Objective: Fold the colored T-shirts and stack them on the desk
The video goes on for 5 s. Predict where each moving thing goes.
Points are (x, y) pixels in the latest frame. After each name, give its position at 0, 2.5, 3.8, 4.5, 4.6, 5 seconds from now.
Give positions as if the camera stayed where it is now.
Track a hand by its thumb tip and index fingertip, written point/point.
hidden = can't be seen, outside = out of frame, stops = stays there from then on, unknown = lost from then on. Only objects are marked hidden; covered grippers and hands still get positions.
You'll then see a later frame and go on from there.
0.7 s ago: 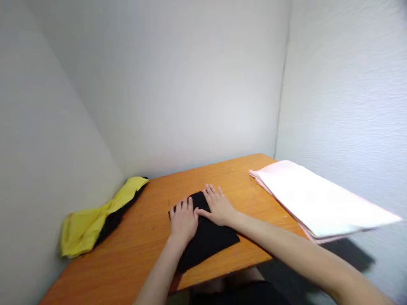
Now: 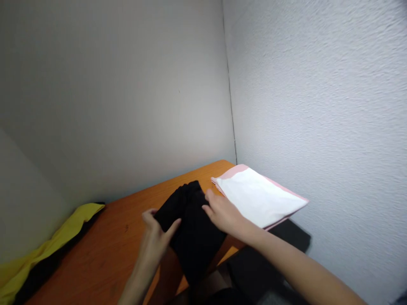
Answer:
black T-shirt: (193, 229) (259, 190) stops
yellow T-shirt: (48, 247) (118, 260) (224, 250) (176, 239) stops
left hand: (178, 218)/(158, 213) (155, 304)/(152, 261) (124, 232)/(131, 232) (137, 218)/(134, 211) (138, 216)/(134, 209) (138, 213)/(135, 206)
right hand: (206, 207)/(207, 202) (202, 268)/(207, 265) unknown

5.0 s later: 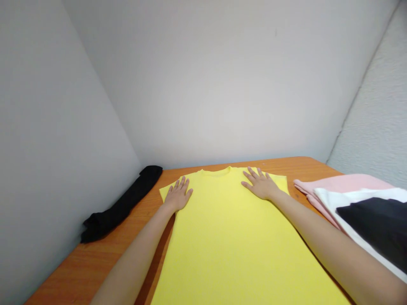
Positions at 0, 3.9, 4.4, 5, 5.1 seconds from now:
yellow T-shirt: (232, 237) (205, 255) (200, 238) stops
right hand: (243, 183)/(244, 172) (174, 201)/(181, 187) (179, 201)/(181, 186) unknown

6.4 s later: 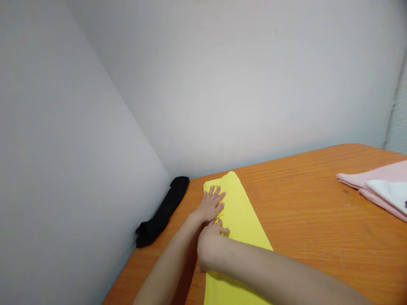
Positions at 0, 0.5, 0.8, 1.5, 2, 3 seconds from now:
yellow T-shirt: (240, 230) (243, 239) (243, 251) (242, 271) (250, 282) (248, 265)
left hand: (223, 205)/(225, 194) (200, 189)/(206, 182) (208, 195)/(211, 187) (212, 207)/(214, 194) outside (201, 228)/(208, 225)
right hand: (203, 274)/(201, 236) (200, 269)/(203, 230) (211, 235)/(209, 212) (244, 279)/(234, 241) outside (266, 228)/(273, 244)

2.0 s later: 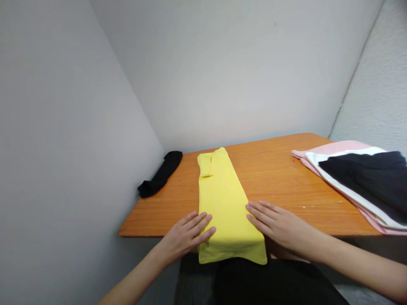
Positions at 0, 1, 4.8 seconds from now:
yellow T-shirt: (226, 208) (225, 195) (400, 182)
black T-shirt with logo: (162, 175) (162, 175) (238, 199)
left hand: (198, 239)/(215, 231) (198, 173)/(202, 176) (198, 204)/(205, 195)
right hand: (268, 235)/(246, 221) (240, 170)/(243, 182) unknown

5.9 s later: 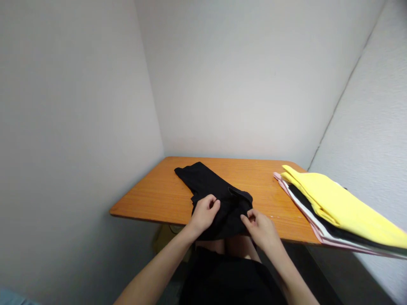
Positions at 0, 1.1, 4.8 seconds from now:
black T-shirt with logo: (219, 202) (229, 219) (206, 209)
left hand: (217, 200)/(214, 208) (156, 141)/(154, 138) unknown
right hand: (242, 211)/(245, 213) (302, 158)/(303, 151) (185, 159)/(186, 161)

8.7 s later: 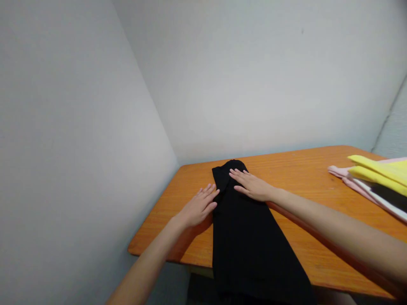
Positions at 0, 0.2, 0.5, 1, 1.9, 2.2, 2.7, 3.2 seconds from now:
black T-shirt with logo: (245, 233) (245, 230) (246, 230) (247, 232) (250, 219) (248, 220) (247, 216) (259, 227)
left hand: (217, 204)/(221, 191) (214, 243)/(220, 216) (214, 258)/(231, 241) (210, 275)/(228, 269) (214, 187)/(213, 190) (231, 194)/(227, 188) (243, 217)/(237, 201) (242, 219)/(227, 213)
right hand: (235, 189)/(229, 175) (268, 232)/(250, 207) (319, 304)/(275, 246) (319, 279)/(275, 258) (266, 190)/(268, 184) (254, 210)/(255, 193) (247, 224)/(248, 202) (281, 230)/(290, 216)

